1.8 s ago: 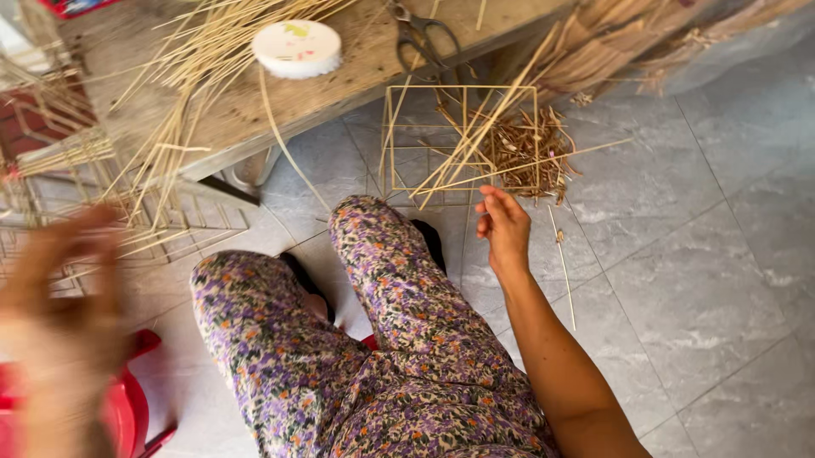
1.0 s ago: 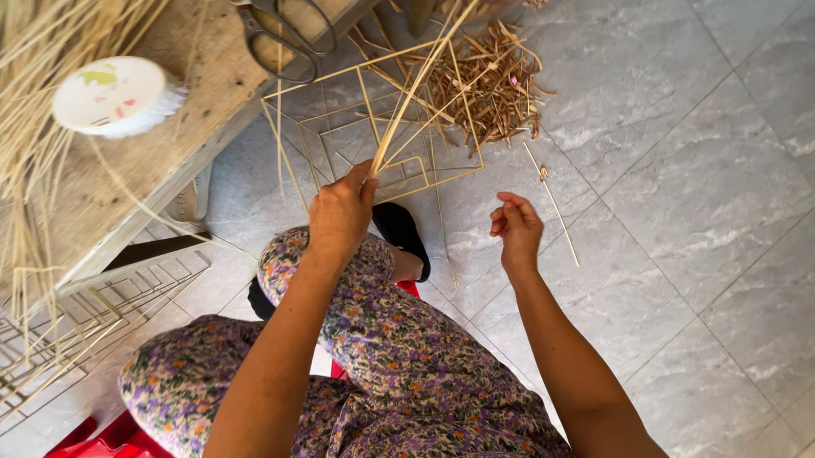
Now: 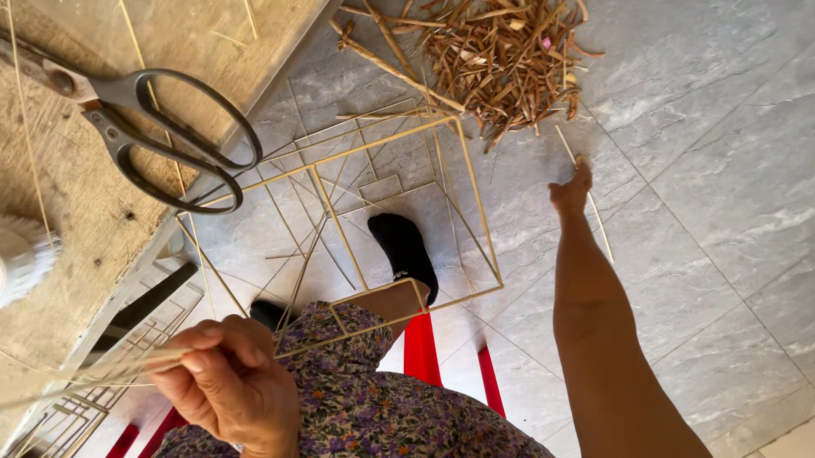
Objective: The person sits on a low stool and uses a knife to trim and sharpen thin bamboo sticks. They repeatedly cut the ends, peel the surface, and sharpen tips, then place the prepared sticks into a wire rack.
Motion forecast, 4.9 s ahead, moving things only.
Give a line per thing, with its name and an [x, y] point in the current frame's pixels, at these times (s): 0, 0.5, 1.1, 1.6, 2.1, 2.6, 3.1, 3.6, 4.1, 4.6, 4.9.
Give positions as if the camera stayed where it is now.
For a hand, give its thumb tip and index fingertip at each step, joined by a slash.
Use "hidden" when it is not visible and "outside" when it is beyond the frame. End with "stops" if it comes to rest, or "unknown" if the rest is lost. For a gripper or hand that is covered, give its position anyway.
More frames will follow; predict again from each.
bundle of thin bamboo sticks: [89, 375] [83, 373] outside outside outside outside outside outside outside outside outside
box-shaped gold wire frame: [357, 223] [357, 223] [357, 223] [357, 223] [357, 223] [357, 223] [357, 223] [357, 223] [457, 140] [473, 219] [491, 195]
single thin bamboo stick: [586, 193] [545, 178] [447, 285] [412, 283] [531, 365] outside hidden hidden hidden hidden hidden
left hand: [190, 360]/[218, 343] [180, 354]/[190, 338] outside/[121, 454] outside outside outside outside outside outside outside outside
right hand: [549, 177]/[589, 150] [536, 194]/[545, 191] [455, 282]/[447, 273] [358, 194]/[350, 187] [470, 350]/[451, 336] outside outside outside/[243, 416] [475, 160]/[467, 126] [447, 320]/[447, 319] [350, 245]/[344, 223]

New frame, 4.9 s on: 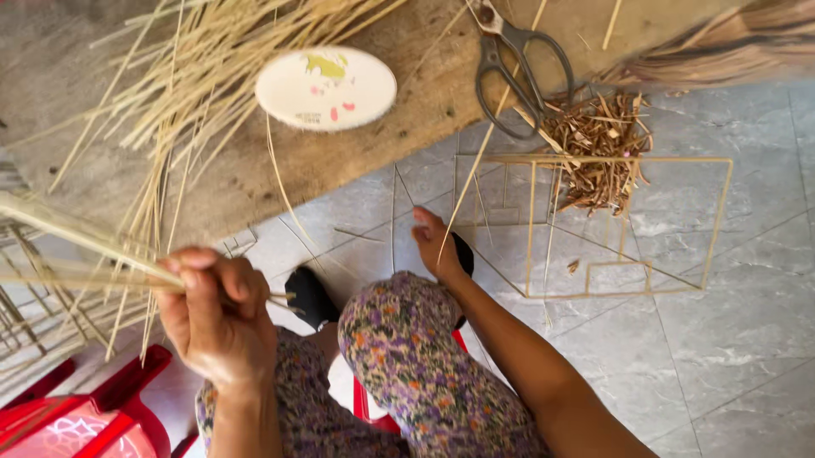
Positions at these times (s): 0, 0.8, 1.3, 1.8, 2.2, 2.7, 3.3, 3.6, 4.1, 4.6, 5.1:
bundle of thin bamboo sticks: [89, 248] [90, 248] [60, 257] outside outside [450, 378] [254, 315] [261, 326] [284, 284] [243, 323] [286, 259]
single thin bamboo stick: hidden hidden hidden [369, 239] [538, 296] [544, 426] hidden hidden hidden hidden hidden
single thin bamboo stick: [490, 127] [490, 127] [490, 127] [490, 127] [490, 127] [490, 127] [490, 127] [490, 127] [532, 69] [523, 269] hidden
left hand: [181, 276]/[205, 269] [151, 268]/[177, 258] [144, 274]/[166, 264] [125, 339]/[136, 320] outside outside/[463, 457] [344, 396]/[367, 389] [329, 381]/[354, 374] [347, 351]/[372, 346] [345, 412]/[361, 389] [364, 354]/[388, 348]
right hand: [416, 226]/[418, 206] [429, 138]/[440, 122] [378, 192]/[388, 177] [392, 208]/[396, 212] [518, 297]/[518, 299] [529, 453]/[518, 447] [473, 339]/[454, 293] [554, 89]/[589, 56] [460, 94]/[479, 55] [500, 236]/[482, 238] [614, 121]/[590, 127]

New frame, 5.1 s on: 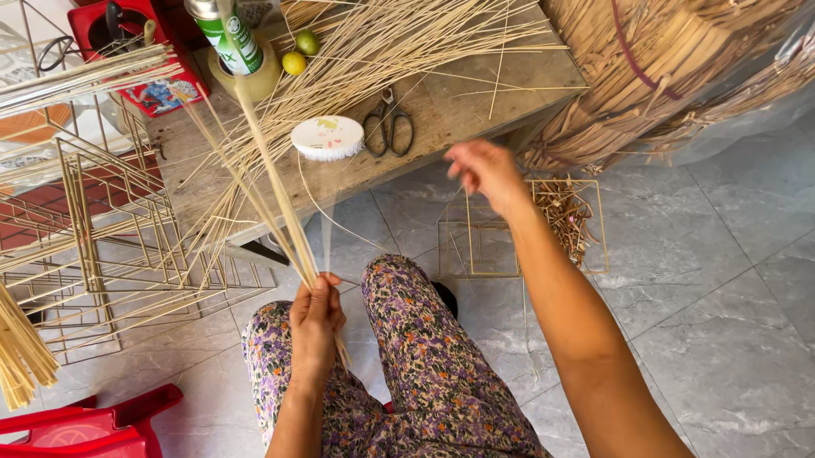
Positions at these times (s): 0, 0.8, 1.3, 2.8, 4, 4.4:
bundle of thin bamboo sticks: [280, 210] [270, 220] [304, 235] [201, 220] [425, 245] [416, 241]
box-shaped gold wire frame: [525, 232] [525, 232] [525, 232] [416, 216] [370, 287] [370, 287]
single thin bamboo stick: [499, 70] [435, 125] [334, 306] hidden hidden hidden
left hand: [320, 282]/[337, 284] [316, 277]/[330, 273] [328, 290]/[343, 287] [251, 280]/[273, 277] [400, 325]/[409, 334] [396, 323]/[406, 330]
right hand: [462, 155]/[454, 161] [433, 202]/[436, 208] [363, 336]/[368, 336] [377, 232]/[375, 228] [407, 283]/[397, 276] [393, 284]/[382, 285]

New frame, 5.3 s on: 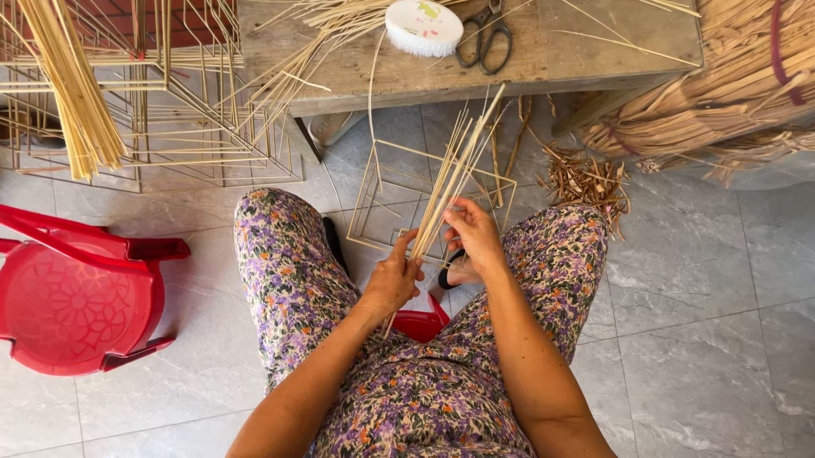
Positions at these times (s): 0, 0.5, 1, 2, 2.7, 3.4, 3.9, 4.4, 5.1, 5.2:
bundle of thin bamboo sticks: [443, 201] [436, 215] [436, 220] [430, 207] stops
knife with red and black handle: hidden hidden hidden hidden hidden hidden hidden hidden [417, 266] [445, 273]
single thin bamboo stick: hidden hidden hidden [408, 182] [537, 77] hidden hidden hidden [513, 74] [513, 74]
left hand: [422, 262]/[416, 233] [412, 261]/[409, 233] [415, 223]/[404, 221] [403, 159]/[402, 161] [383, 174]/[385, 178] [384, 168]/[388, 169] [380, 164]/[382, 167] [375, 158]/[377, 156] [429, 274]/[426, 258] [414, 267]/[407, 245]
right hand: [448, 213]/[448, 203] [453, 216]/[449, 209] [451, 219]/[445, 215] [432, 237]/[421, 237] [532, 120]/[530, 109] outside outside unknown

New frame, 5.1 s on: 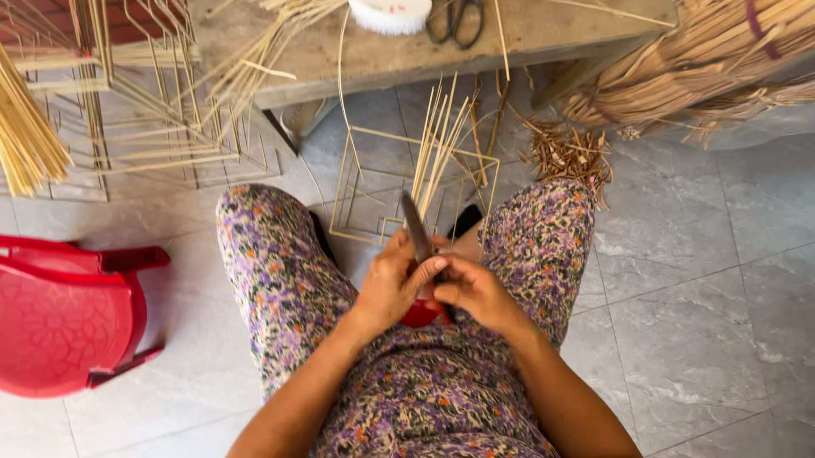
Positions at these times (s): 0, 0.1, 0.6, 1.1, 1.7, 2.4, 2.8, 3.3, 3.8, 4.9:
knife with red and black handle: [422, 248] [450, 253] [490, 235] [487, 231] [481, 233] [479, 232] [477, 232] [477, 232] [480, 233] [560, 233]
single thin bamboo stick: hidden hidden hidden hidden hidden hidden hidden [399, 196] [385, 203] [519, 260]
left hand: [436, 256]/[432, 239] [420, 249]/[410, 227] [410, 221]/[396, 222] [396, 209]/[383, 214] [382, 212]/[379, 208] [391, 213]/[387, 209] [389, 214]/[386, 209] [390, 214]/[381, 211] [383, 206]/[382, 197] [435, 313]/[439, 315]
right hand: [446, 287]/[432, 268] [461, 269]/[448, 256] [488, 243]/[480, 233] [486, 242]/[477, 231] [479, 243]/[471, 231] [478, 241]/[470, 230] [477, 240]/[468, 230] [476, 241]/[467, 231] [478, 242]/[470, 230] [525, 257]/[516, 250]

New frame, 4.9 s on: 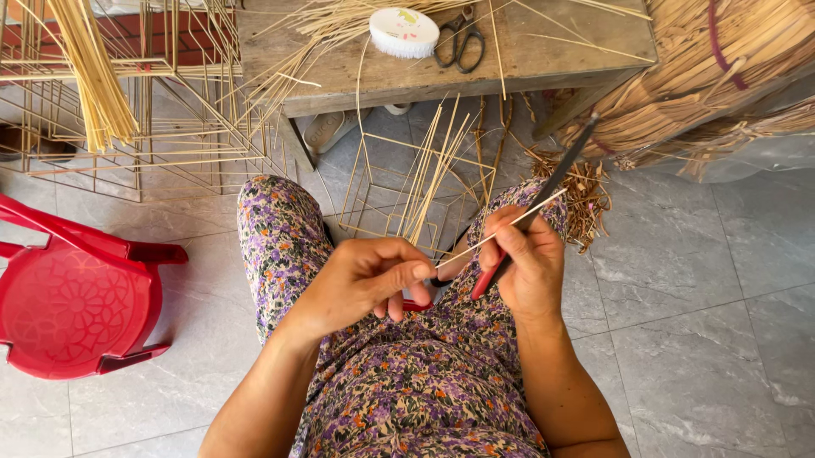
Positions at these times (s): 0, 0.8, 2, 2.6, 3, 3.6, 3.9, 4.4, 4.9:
knife with red and black handle: [535, 210] [520, 255] [543, 206] [605, 203] [505, 309] [455, 318] [455, 319] [453, 316] [451, 313]
single thin bamboo stick: [499, 230] [451, 257] [501, 230] [369, 261] [397, 266] [432, 273] [433, 274] [435, 268] [437, 265]
left hand: [425, 271]/[429, 278] [450, 280]/[457, 234] [419, 384]/[437, 375] [375, 261]/[378, 249] [413, 278]/[423, 238] [425, 286]/[433, 255] [421, 286]/[435, 254] [406, 286]/[432, 248] [409, 290]/[432, 245]
right hand: [506, 231]/[499, 227] [545, 281]/[497, 228] [520, 198]/[530, 168] [604, 206]/[610, 165] [528, 318]/[482, 252] [473, 329]/[455, 252] [473, 328]/[453, 251] [469, 323]/[458, 248] [463, 314]/[451, 246]

